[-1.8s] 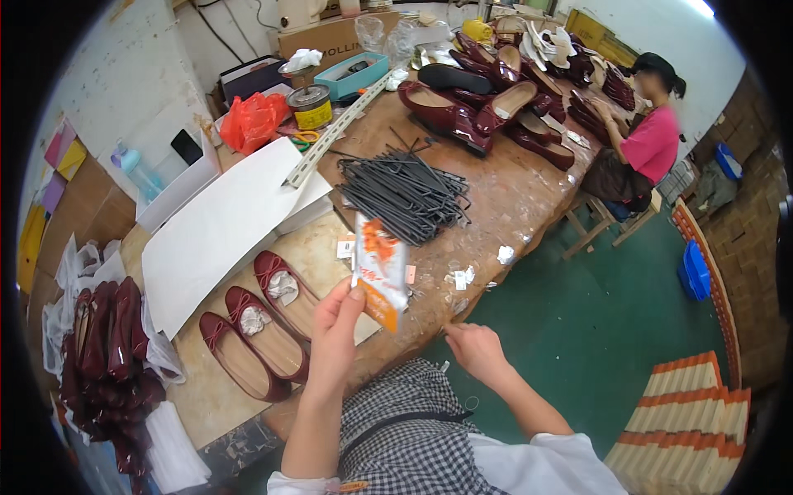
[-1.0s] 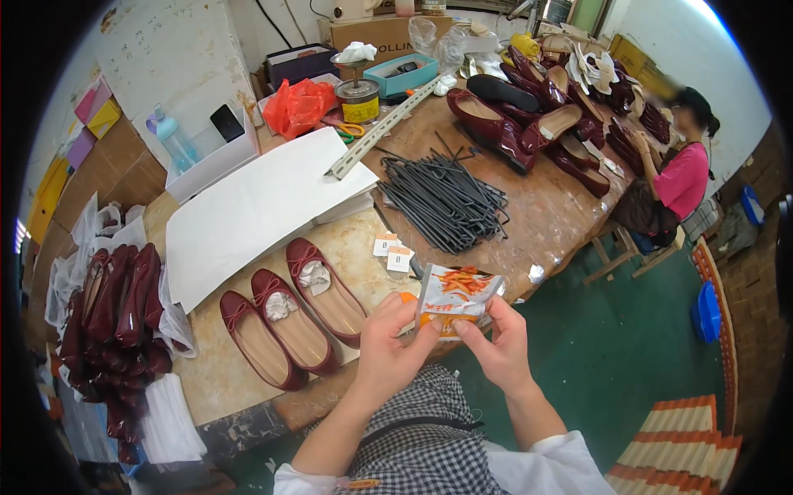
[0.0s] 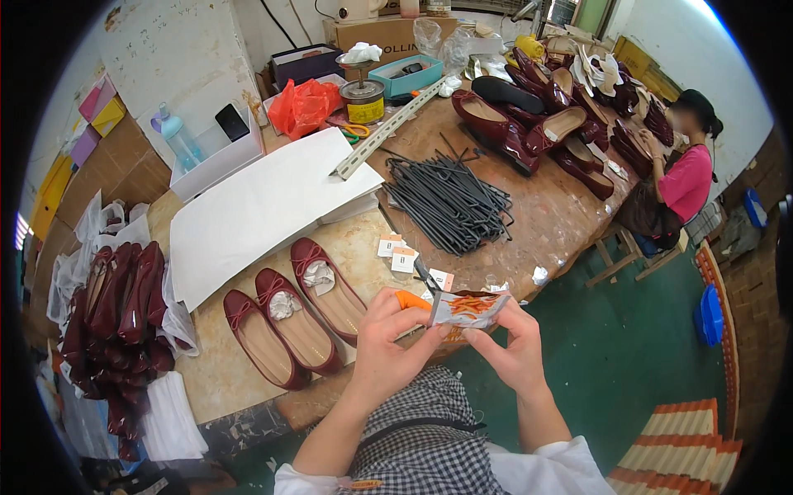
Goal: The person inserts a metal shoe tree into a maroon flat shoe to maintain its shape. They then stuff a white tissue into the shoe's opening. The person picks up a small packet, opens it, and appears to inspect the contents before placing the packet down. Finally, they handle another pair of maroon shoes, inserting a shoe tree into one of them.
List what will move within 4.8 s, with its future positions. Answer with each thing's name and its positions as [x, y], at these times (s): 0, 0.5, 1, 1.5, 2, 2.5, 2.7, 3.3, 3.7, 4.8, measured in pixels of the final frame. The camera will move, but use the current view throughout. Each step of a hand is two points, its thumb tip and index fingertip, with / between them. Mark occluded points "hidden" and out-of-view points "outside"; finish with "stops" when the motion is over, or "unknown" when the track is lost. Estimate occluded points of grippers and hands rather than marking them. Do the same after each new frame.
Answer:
small orange and silver snack packet: [466, 312] [463, 314] [459, 322] [457, 330] [459, 329] [461, 333] [460, 335] [458, 336] [464, 340] [454, 453]
left hand: [442, 329]/[439, 318] [443, 333]/[443, 315] [446, 336]/[439, 319] [439, 339]/[434, 322] [444, 343]/[431, 331] [443, 345]/[446, 325] [442, 346]/[447, 326] [449, 351]/[452, 328] [444, 351]/[452, 328] [440, 448]/[466, 442]
right hand: [465, 336]/[469, 316] [462, 339]/[470, 323] [462, 344]/[474, 335] [462, 347]/[471, 338] [464, 347]/[474, 340] [467, 345]/[480, 339] [467, 345]/[481, 340] [463, 349]/[479, 341] [464, 349]/[472, 336] [476, 451]/[468, 435]

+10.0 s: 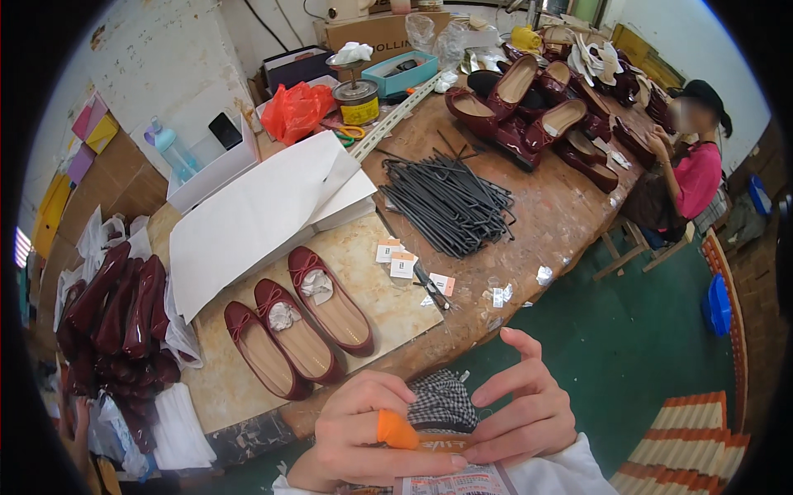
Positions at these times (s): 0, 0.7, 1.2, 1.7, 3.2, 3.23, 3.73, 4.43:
small orange and silver snack packet: [449, 469] [416, 485] [409, 488] [411, 478] [419, 475] [418, 476] [430, 444] [432, 419]
left hand: [429, 473]/[461, 461] outside/[426, 477] outside/[417, 480] [396, 489]/[423, 470] [391, 487]/[423, 477] [388, 491]/[423, 475] [414, 455]/[425, 416] [414, 429]/[412, 400]
right hand: [476, 469]/[463, 453] [446, 484]/[433, 469] unknown

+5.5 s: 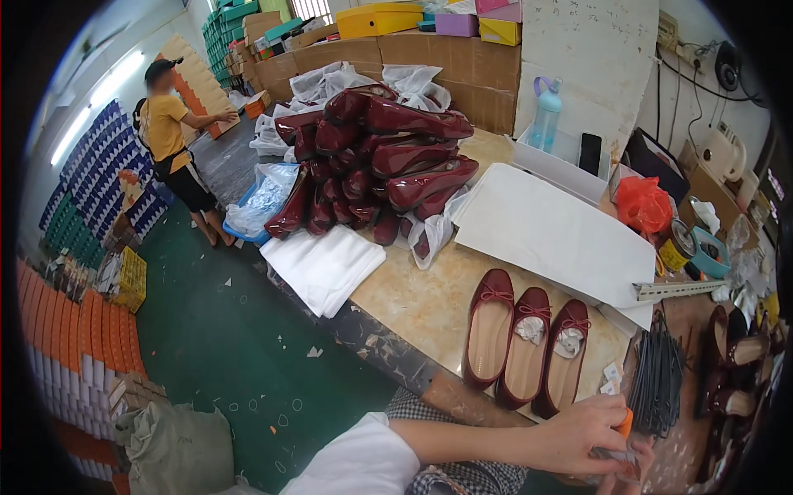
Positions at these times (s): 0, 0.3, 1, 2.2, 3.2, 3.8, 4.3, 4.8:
small orange and silver snack packet: [616, 457] [614, 464] [612, 469] [602, 458] outside stops
left hand: [605, 464]/[612, 451] [607, 473]/[616, 461] [606, 480]/[622, 465] [592, 454]/[609, 444] outside outside outside outside
right hand: [613, 465]/[627, 448] [612, 468]/[626, 456] [609, 476]/[622, 463] [587, 468]/[603, 463] outside outside stops

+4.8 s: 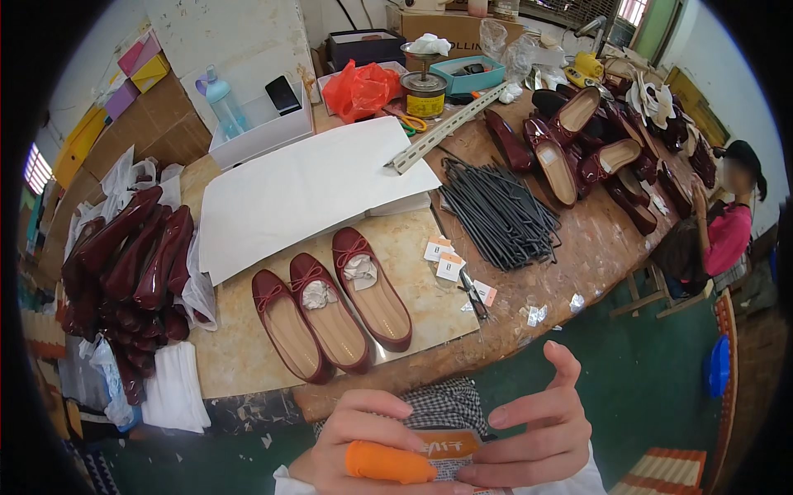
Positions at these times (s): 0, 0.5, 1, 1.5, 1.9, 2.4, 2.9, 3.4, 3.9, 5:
small orange and silver snack packet: [451, 470] [460, 467] [459, 477] [461, 469] [472, 417] [469, 400] [470, 393] [475, 409] [460, 477] [464, 386]
left hand: [450, 472]/[458, 490] [454, 471]/[452, 487] outside [470, 484]/outside [465, 427]/[481, 398] [455, 406]/[468, 386] [457, 399]/[470, 375] [458, 428]/[460, 409] outside [458, 400]/[469, 372]
right hand: [469, 465]/[464, 473] [476, 462]/[472, 471] [480, 481]/[483, 486] [484, 475]/[488, 480] [474, 415]/[479, 404] [470, 399]/[479, 384] [477, 395]/[481, 383] [478, 410]/[482, 400] outside [474, 392]/[484, 382]

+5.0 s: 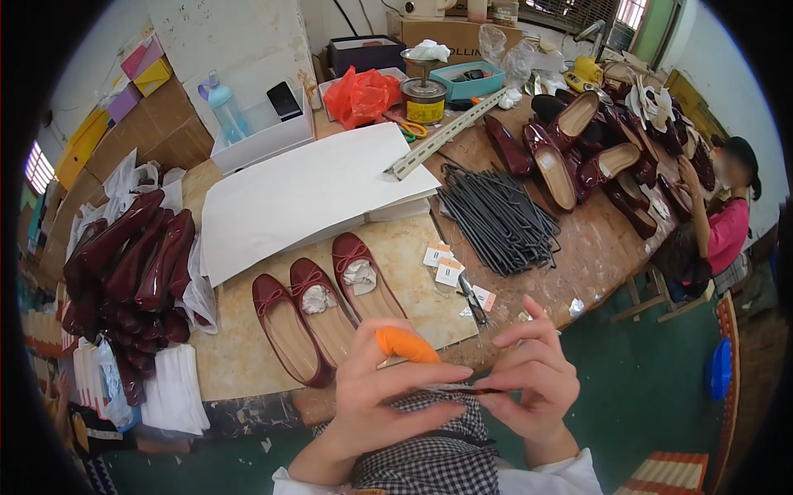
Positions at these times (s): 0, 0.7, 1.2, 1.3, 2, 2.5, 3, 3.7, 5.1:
small orange and silver snack packet: [461, 390] [462, 375] [460, 406] [458, 408] [449, 478] [460, 446] [478, 347] [510, 385] hidden
left hand: [454, 404]/[465, 375] [453, 392]/[459, 367] [458, 421]/[463, 402] [456, 426]/[465, 406] outside [460, 470]/[463, 462] [470, 366]/[468, 340] [420, 354]/[425, 337] [320, 377]/[323, 366]
right hand: [471, 396]/[481, 386] [478, 383]/[475, 369] [476, 407]/[472, 399] [476, 412]/[471, 406] outside [486, 447]/[491, 452] [490, 351]/[501, 344] [519, 386]/[522, 386] [495, 437]/[495, 433]

